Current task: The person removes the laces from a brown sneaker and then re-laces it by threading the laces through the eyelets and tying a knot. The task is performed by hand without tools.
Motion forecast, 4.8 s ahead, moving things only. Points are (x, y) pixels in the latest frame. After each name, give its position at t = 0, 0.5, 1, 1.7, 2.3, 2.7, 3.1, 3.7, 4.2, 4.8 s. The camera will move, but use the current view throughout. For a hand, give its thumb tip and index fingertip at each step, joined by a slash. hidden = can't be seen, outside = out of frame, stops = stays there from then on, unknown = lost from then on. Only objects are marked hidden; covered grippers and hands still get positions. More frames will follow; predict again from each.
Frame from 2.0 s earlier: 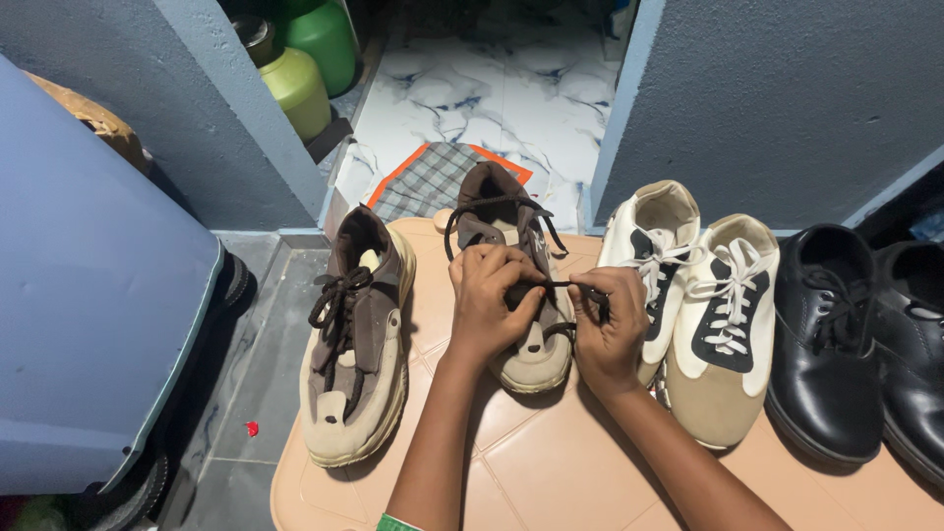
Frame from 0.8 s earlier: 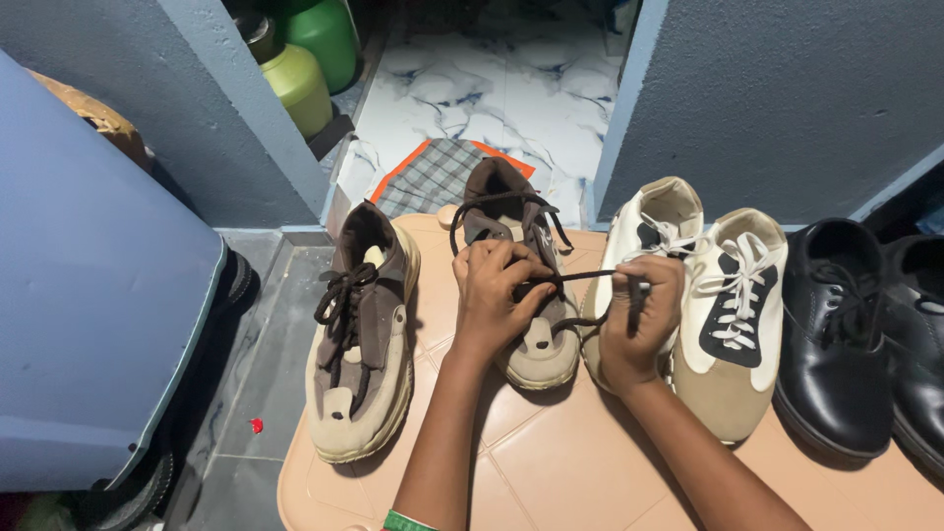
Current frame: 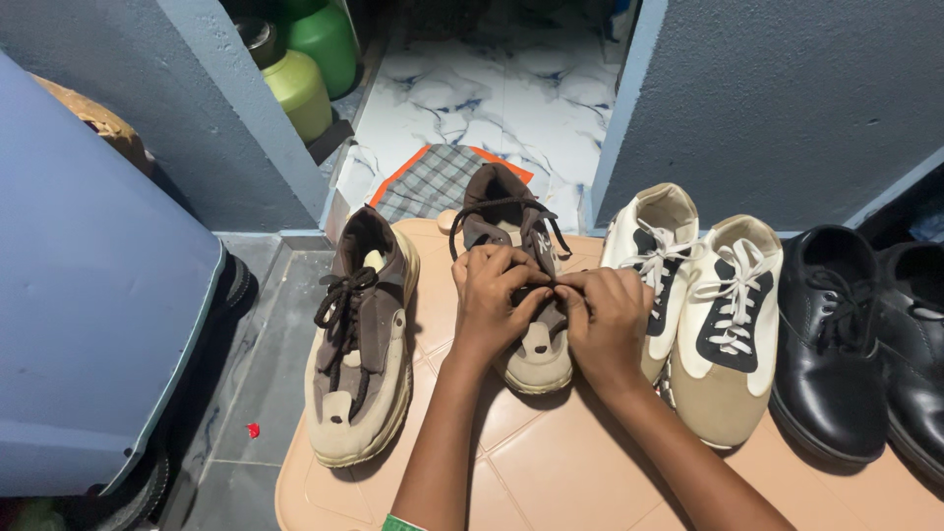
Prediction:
dark brown shoelace: (552, 282) (556, 281) (560, 282) (559, 282) (524, 251) (514, 263) (513, 270) (507, 276) (506, 265) (521, 242)
left hand: (548, 295)/(542, 283) (546, 295)/(541, 284) (549, 294)/(543, 283) (547, 294)/(541, 284) (478, 256)/(491, 243) (500, 280)/(498, 248) (511, 293)/(493, 248) (485, 285)/(492, 274) (476, 254)/(475, 230) (504, 255)/(509, 223)
right hand: (561, 289)/(564, 285) (566, 296)/(568, 272) (587, 281)/(588, 279) (582, 288)/(584, 275) (578, 302)/(566, 274) (533, 302)/(529, 289) (515, 318)/(520, 293) (517, 313)/(518, 303) (512, 321)/(517, 312) (515, 293)/(517, 281)

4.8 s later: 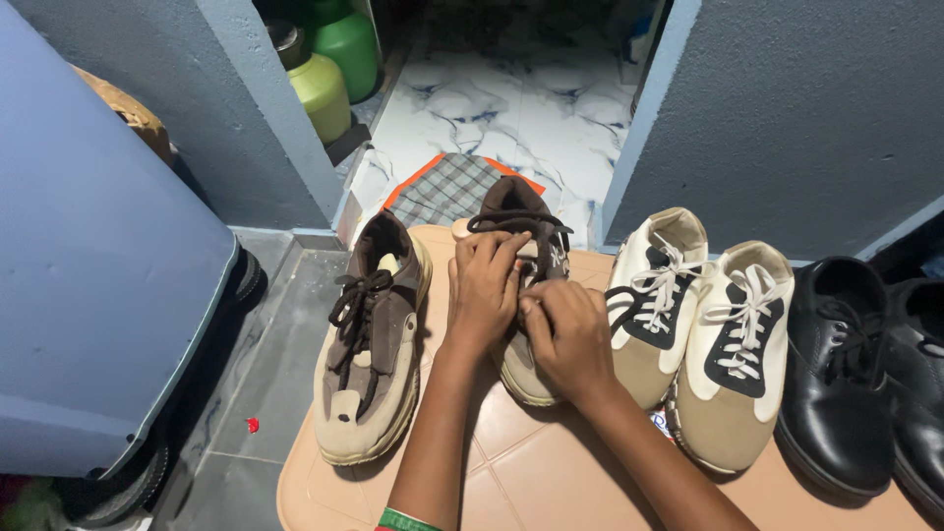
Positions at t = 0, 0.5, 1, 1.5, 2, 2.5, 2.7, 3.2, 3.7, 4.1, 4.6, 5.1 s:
dark brown shoelace: (537, 254) (533, 261) (551, 265) (541, 274) (536, 285) (530, 298) (525, 300) (525, 300) (526, 302) (527, 309) (527, 303) (531, 310)
left hand: (518, 265)/(526, 234) (510, 264)/(507, 245) (518, 281)/(517, 268) (496, 297)/(508, 294) (513, 312)/(518, 299) (519, 308)/(525, 291) (515, 315)/(519, 289) (512, 303)/(516, 285) (521, 314)/(524, 291) (516, 306)/(520, 291) (520, 306)/(527, 287) (517, 304)/(516, 289)
right hand: (528, 303)/(531, 292) (531, 208)/(537, 204) (602, 207)/(610, 204) (517, 316)/(523, 306) (526, 316)/(533, 311) (531, 311)/(530, 298) (533, 311)/(532, 299) (533, 312)/(536, 294) (532, 314)/(533, 301) (538, 309)/(540, 294) (526, 309)/(530, 295) (537, 303)/(536, 290)

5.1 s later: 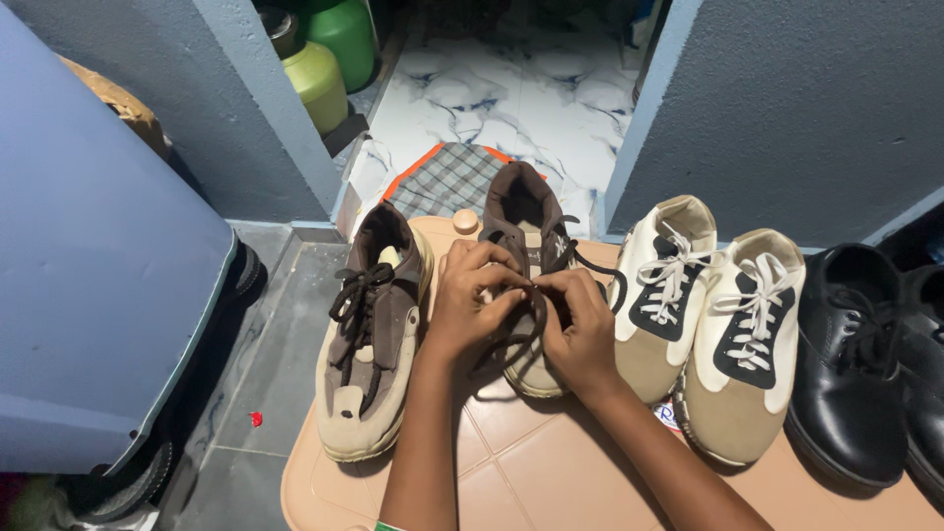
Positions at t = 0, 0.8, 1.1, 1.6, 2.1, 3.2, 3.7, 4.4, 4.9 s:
dark brown shoelace: (535, 302) (523, 294) (537, 301) (527, 309) (524, 310) (513, 297) (496, 319) (508, 380) (521, 387)
left hand: (521, 297)/(520, 282) (512, 301)/(528, 278) (520, 303)/(514, 285) (513, 292)/(511, 278) (515, 300)/(519, 281) (502, 284)/(497, 275) (477, 270)/(487, 256) (527, 345)/(532, 320) (523, 320)/(520, 305)
right hand: (542, 296)/(541, 282) (534, 303)/(535, 291) (548, 301)/(545, 286) (532, 302)/(528, 273) (530, 301)/(533, 288) (524, 303)/(531, 276) (526, 303)/(526, 288) (566, 346)/(556, 323) (559, 313)/(564, 302)

